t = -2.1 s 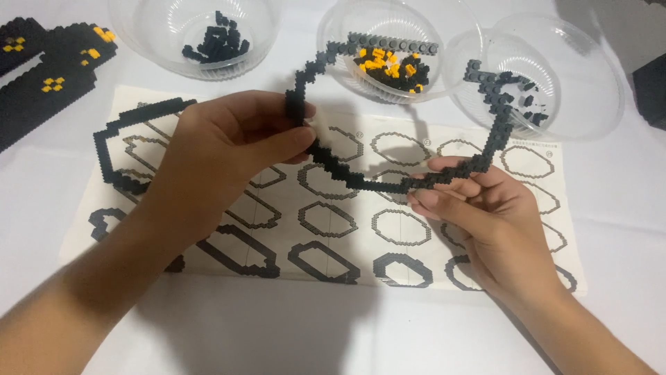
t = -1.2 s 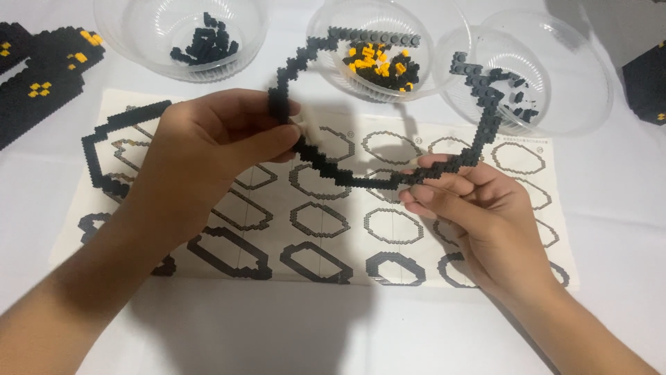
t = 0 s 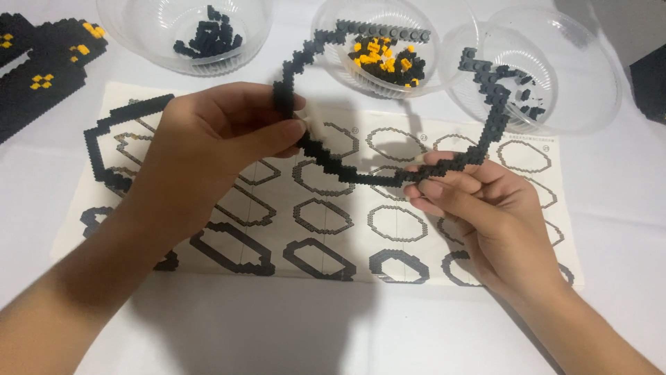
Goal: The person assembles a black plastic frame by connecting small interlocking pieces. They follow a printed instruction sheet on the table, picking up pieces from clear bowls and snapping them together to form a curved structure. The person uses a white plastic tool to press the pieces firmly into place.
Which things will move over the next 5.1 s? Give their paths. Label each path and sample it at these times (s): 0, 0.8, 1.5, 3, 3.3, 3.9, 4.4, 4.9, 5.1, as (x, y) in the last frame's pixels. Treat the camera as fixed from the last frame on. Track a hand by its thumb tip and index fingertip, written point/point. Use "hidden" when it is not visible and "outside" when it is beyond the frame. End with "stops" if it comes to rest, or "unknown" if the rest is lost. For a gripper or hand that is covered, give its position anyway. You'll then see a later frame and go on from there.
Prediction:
large curved black brick section: (283, 96) (268, 83) (274, 69) (282, 65) (277, 63) (283, 67) stops
left hand: (296, 131)/(300, 105) (389, 183)/(378, 160) (395, 187)/(383, 165) (400, 192)/(392, 173) (395, 186)/(391, 167) (397, 188)/(392, 170) (396, 189)/(391, 171) (396, 188)/(391, 170) (398, 193)/(393, 174)
right hand: (432, 192)/(428, 180) (415, 194)/(413, 172) (427, 192)/(419, 168) (437, 190)/(426, 170) (441, 187)/(457, 202) (436, 191)/(427, 181) (436, 190)/(420, 167) (451, 188)/(442, 195) (454, 188)/(442, 201)

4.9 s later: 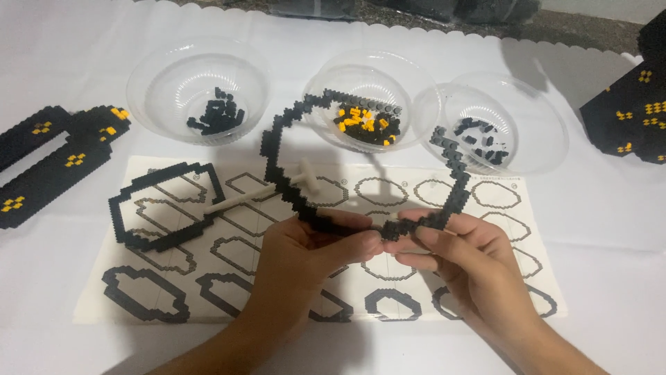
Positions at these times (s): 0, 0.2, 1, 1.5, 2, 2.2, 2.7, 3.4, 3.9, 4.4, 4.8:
large curved black brick section: (271, 148) (273, 148) (271, 147) (270, 147) (268, 148) (268, 149) (271, 149) (271, 149) (278, 158) (264, 146) (282, 132)
left hand: (375, 240)/(370, 224) (378, 244)/(373, 227) (375, 242)/(372, 229) (374, 240)/(373, 228) (374, 240)/(372, 231) (374, 241)/(371, 233) (376, 242)/(372, 231) (376, 243)/(372, 232) (380, 245)/(375, 241) (371, 235)/(368, 217) (342, 225)/(348, 203)
right hand: (424, 235)/(417, 243) (427, 235)/(418, 247) (425, 235)/(400, 218) (424, 236)/(405, 228) (422, 237)/(402, 226) (423, 235)/(399, 220) (422, 238)/(399, 220) (398, 262)/(396, 217) (396, 256)/(397, 212) (407, 233)/(394, 201) (426, 222)/(411, 210)

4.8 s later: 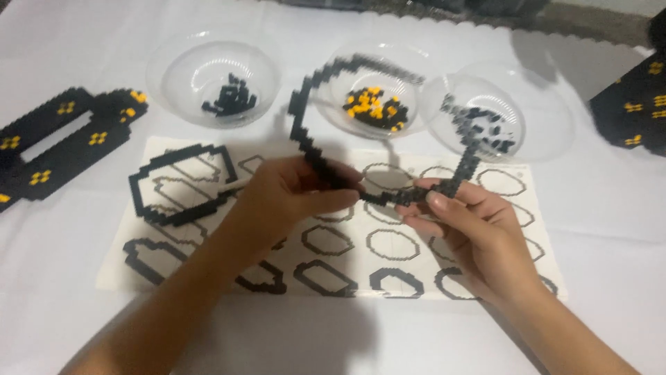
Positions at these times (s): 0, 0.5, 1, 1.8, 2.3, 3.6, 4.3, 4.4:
large curved black brick section: (299, 109) (298, 123) (295, 121) (284, 113) (273, 122) (276, 122) stops
small curved black brick section: (468, 161) (479, 167) (478, 169) (448, 171) (447, 169) (454, 174) stops
left hand: (353, 200)/(359, 180) (362, 212)/(365, 194) (359, 210)/(363, 191) (378, 211)/(379, 199) (388, 211)/(383, 203) (393, 222)/(385, 210) stops
right hand: (433, 201)/(420, 190) (421, 215)/(421, 186) (431, 212)/(420, 194) (434, 208)/(411, 219) (429, 210)/(415, 210) (432, 215)/(414, 201) (430, 217)/(421, 212) (431, 217)/(421, 212)

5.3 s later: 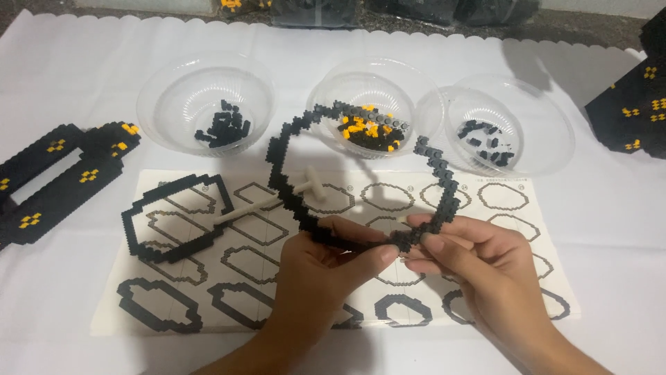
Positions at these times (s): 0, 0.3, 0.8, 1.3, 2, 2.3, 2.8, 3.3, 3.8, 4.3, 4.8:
large curved black brick section: (277, 155) (275, 155) (272, 155) (270, 155) (269, 157) (268, 157) (262, 157) (277, 161) (294, 155) (294, 151) (276, 140)
small curved black brick section: (448, 202) (447, 202) (445, 203) (445, 204) (448, 206) (448, 206) (448, 201) (451, 200) (459, 185) (459, 179) (447, 167)
left hand: (392, 251)/(385, 244) (391, 252)/(382, 243) (389, 253)/(381, 244) (390, 252)/(381, 246) (388, 257)/(380, 248) (388, 257)/(378, 248) (388, 255)/(377, 242) (396, 254)/(385, 245) (348, 219)/(351, 188) (345, 216)/(342, 187) (330, 207)/(330, 178)
right hand: (431, 245)/(417, 241) (431, 246)/(417, 238) (432, 244)/(412, 228) (429, 246)/(412, 230) (433, 249)/(424, 251) (431, 250)/(415, 241) (437, 249)/(411, 216) (410, 257)/(406, 211) (425, 237)/(440, 211) (424, 230)/(425, 192) (436, 225)/(439, 197)

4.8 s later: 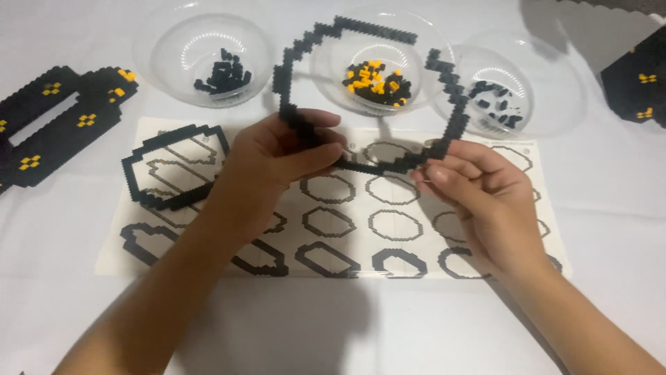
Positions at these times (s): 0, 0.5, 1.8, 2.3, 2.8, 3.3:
large curved black brick section: (282, 80) (289, 85) (268, 82) (263, 93) (262, 93) (259, 84)
small curved black brick section: (457, 120) (468, 129) (447, 132) (436, 147) (435, 155) (445, 139)
left hand: (335, 154)/(335, 125) (342, 161)/(343, 130) (393, 198)/(386, 154) (389, 194)/(385, 184) (391, 201)/(382, 190) (396, 202)/(389, 188)
right hand: (440, 179)/(445, 151) (441, 181)/(450, 164) (431, 178)/(421, 178) (421, 193)/(417, 183) (420, 198)/(421, 189) (429, 181)/(434, 180)

